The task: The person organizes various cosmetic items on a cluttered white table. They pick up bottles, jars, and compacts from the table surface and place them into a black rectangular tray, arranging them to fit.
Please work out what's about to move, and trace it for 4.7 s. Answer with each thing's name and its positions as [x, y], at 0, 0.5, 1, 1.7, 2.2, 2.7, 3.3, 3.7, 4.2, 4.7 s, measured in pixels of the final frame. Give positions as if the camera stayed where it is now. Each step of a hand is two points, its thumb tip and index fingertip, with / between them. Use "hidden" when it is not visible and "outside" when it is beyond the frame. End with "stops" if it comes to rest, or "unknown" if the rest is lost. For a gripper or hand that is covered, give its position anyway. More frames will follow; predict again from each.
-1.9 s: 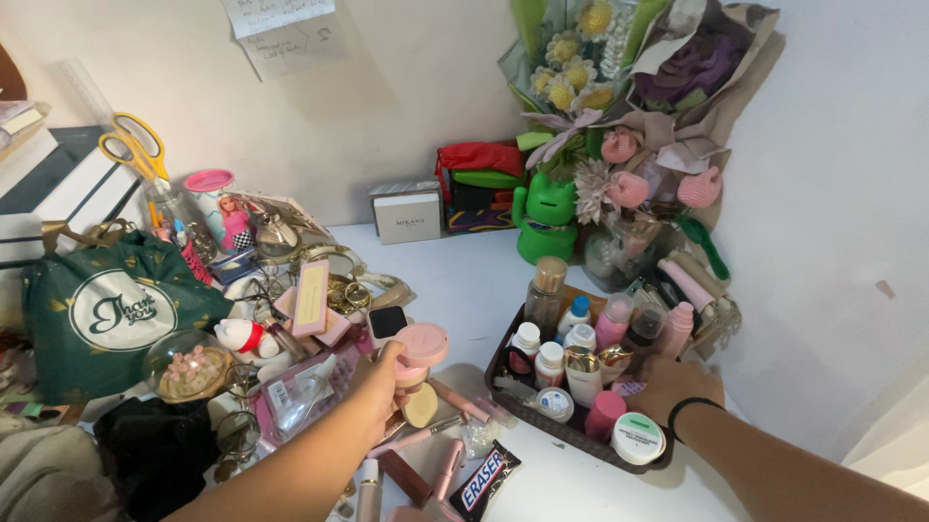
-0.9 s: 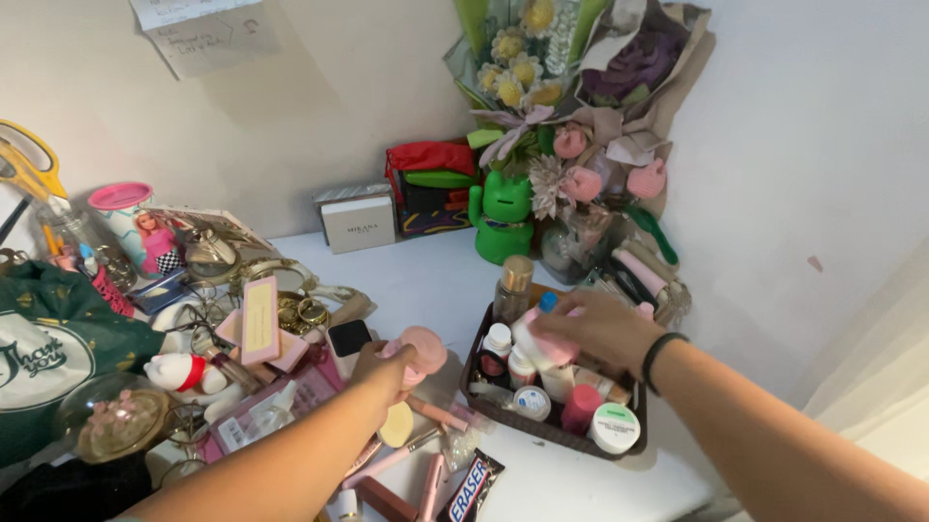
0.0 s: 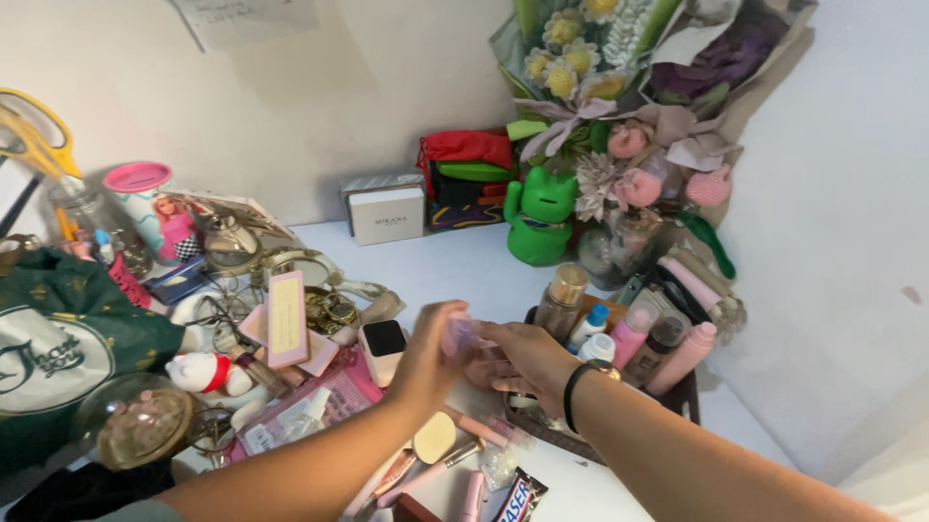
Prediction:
pink jar with purple lettering: [460, 338] [431, 322] [439, 330] stops
white jar with green label: [671, 454] [671, 454] [675, 454] [688, 420] [687, 436] [692, 450] stops
flat white rounded bottle: hidden hidden hidden hidden hidden [680, 416] [679, 421] [698, 411] [737, 393] [755, 407]
white tube with gold cap: [619, 392] [619, 392] [619, 392] [619, 392] [619, 392] [619, 392] [619, 392] [634, 400] [646, 411] [678, 413]
left hand: [472, 347]/[461, 305] [432, 312]/[416, 299] [554, 360]/[548, 312] [663, 435]/[679, 398] [658, 460]/[681, 426] [641, 454]/[655, 423] [603, 418]/[612, 391] [618, 399]/[650, 374] [609, 395]/[631, 391] [623, 403]/[622, 400]
right hand: [482, 326]/[480, 346] [620, 365]/[612, 364] [673, 483]/[677, 409] [695, 435]/[693, 406] [695, 461]/[684, 421] [687, 398]/[684, 398] [671, 424]/[658, 397] [683, 425]/[673, 399] [702, 416]/[705, 378] [709, 415]/[710, 387]

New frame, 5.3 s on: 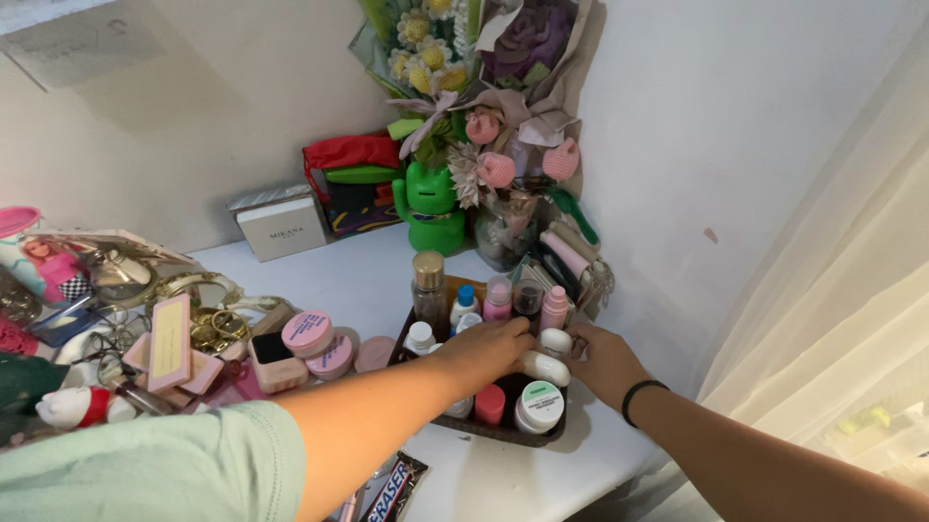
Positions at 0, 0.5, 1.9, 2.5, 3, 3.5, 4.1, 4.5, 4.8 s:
flat white rounded bottle: [555, 342] [549, 335] [533, 343] [534, 344] [527, 343] [524, 346] [512, 348] stops
clear spray bottle: [159, 454] [159, 454] [159, 454] [159, 454] [159, 454] [159, 454] [161, 459] [163, 399] [308, 358]
left hand: [522, 369]/[530, 351] [526, 365]/[534, 355] [455, 364]/[466, 334] [450, 365]/[453, 333] [436, 368]/[450, 343] [310, 400]/[319, 377] [184, 485]/[156, 442] [194, 412]/[169, 378] [312, 365]/[312, 328]
right hand: [559, 361]/[564, 337] [551, 362]/[561, 332] [547, 369]/[547, 341] stops

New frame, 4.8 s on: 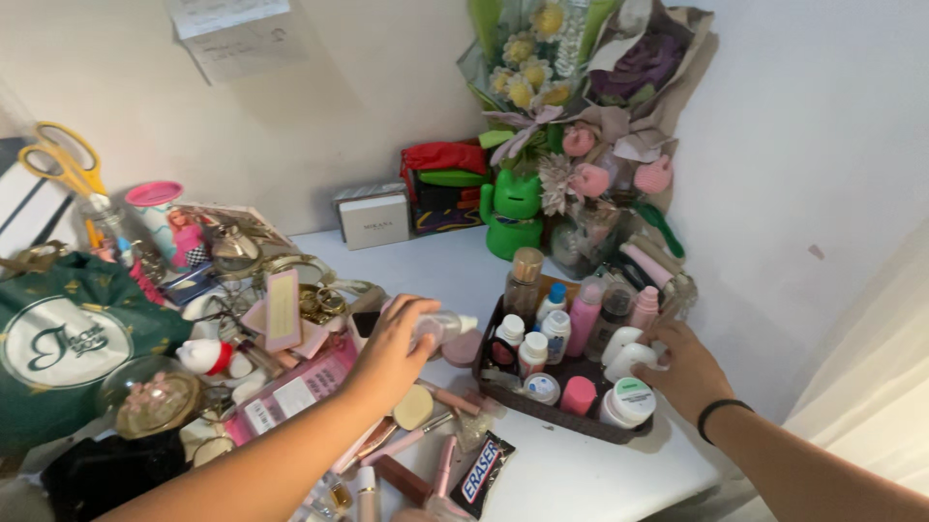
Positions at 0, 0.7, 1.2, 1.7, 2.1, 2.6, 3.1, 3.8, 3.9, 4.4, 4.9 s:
clear spray bottle: [438, 328] [572, 296] [608, 309] stops
white bottle with blue label: [556, 335] [556, 335] [556, 335] [563, 337] [571, 342] [598, 350] stops
white bottle with blue cap: [553, 300] [553, 300] [553, 300] [553, 300] [553, 300] [553, 300] [558, 310] [561, 310] [563, 312] [567, 330] [574, 340]
left hand: [429, 338]/[433, 304] [536, 306]/[544, 285] [518, 316]/[517, 301] [562, 334]/[572, 320] [572, 344]/[575, 326] [596, 343]/[611, 327] [558, 295]/[556, 287] [565, 291]/[554, 291] [576, 290]/[557, 289] [584, 318]/[566, 310] [591, 328]/[565, 326]

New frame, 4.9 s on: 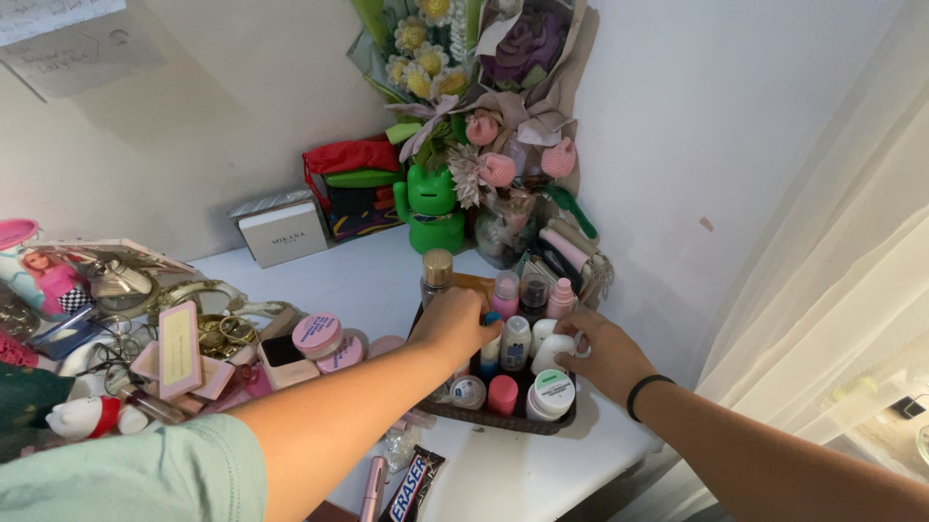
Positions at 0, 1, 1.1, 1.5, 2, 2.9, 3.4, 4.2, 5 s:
clear spray bottle: [450, 334] [450, 334] [450, 334] [450, 334] [438, 333] [423, 300] [430, 299] hidden hidden
tall mist bottle with gold cap: [437, 271] [458, 289] [462, 290] [473, 294] stops
left hand: [501, 327]/[477, 327] [470, 296]/[446, 270] [475, 299]/[452, 269] [446, 298]/[443, 274] [426, 350]/[445, 316] [432, 289]/[437, 271] [427, 293]/[431, 275] [365, 333]/[369, 318] [284, 448]/[288, 424]

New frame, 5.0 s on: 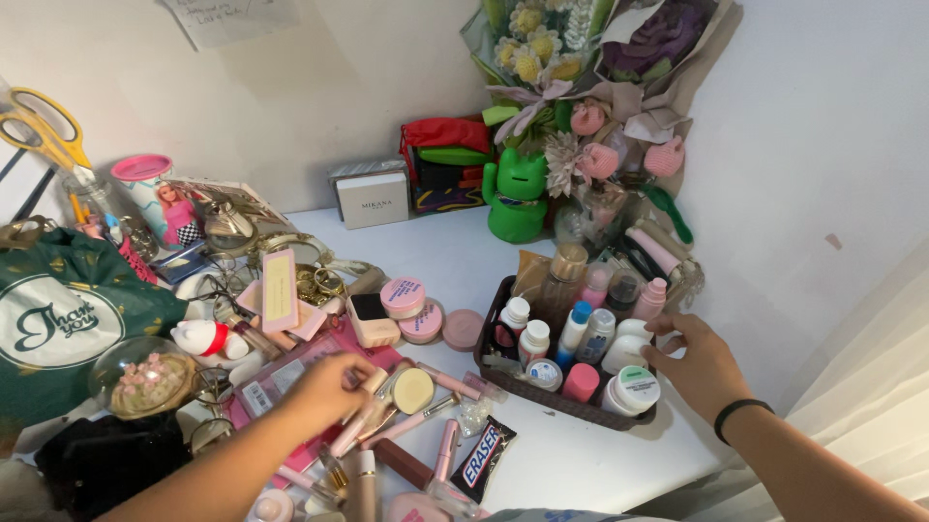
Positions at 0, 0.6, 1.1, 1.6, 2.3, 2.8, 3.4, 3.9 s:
beige concealer tube: [369, 386] [371, 394] [352, 365] [274, 391] [197, 443] [257, 420] [282, 418] [314, 376]
small pink cosmetic bottle: hidden hidden hidden outside [331, 507] [329, 433] stops
left hand: [371, 396]/[374, 375] [379, 426]/[370, 382] [372, 367]/[360, 361] [283, 358]/[279, 343] [174, 422]/[174, 411] [247, 394]/[247, 378] [277, 388]/[275, 373] [328, 364]/[330, 369]
right hand: [646, 352]/[652, 333] [616, 342]/[618, 320] [518, 380]/[517, 358] [448, 426]/[433, 397] outside/[314, 504] [323, 437]/[320, 407] [325, 424]/[318, 397] [316, 406]/[315, 402]

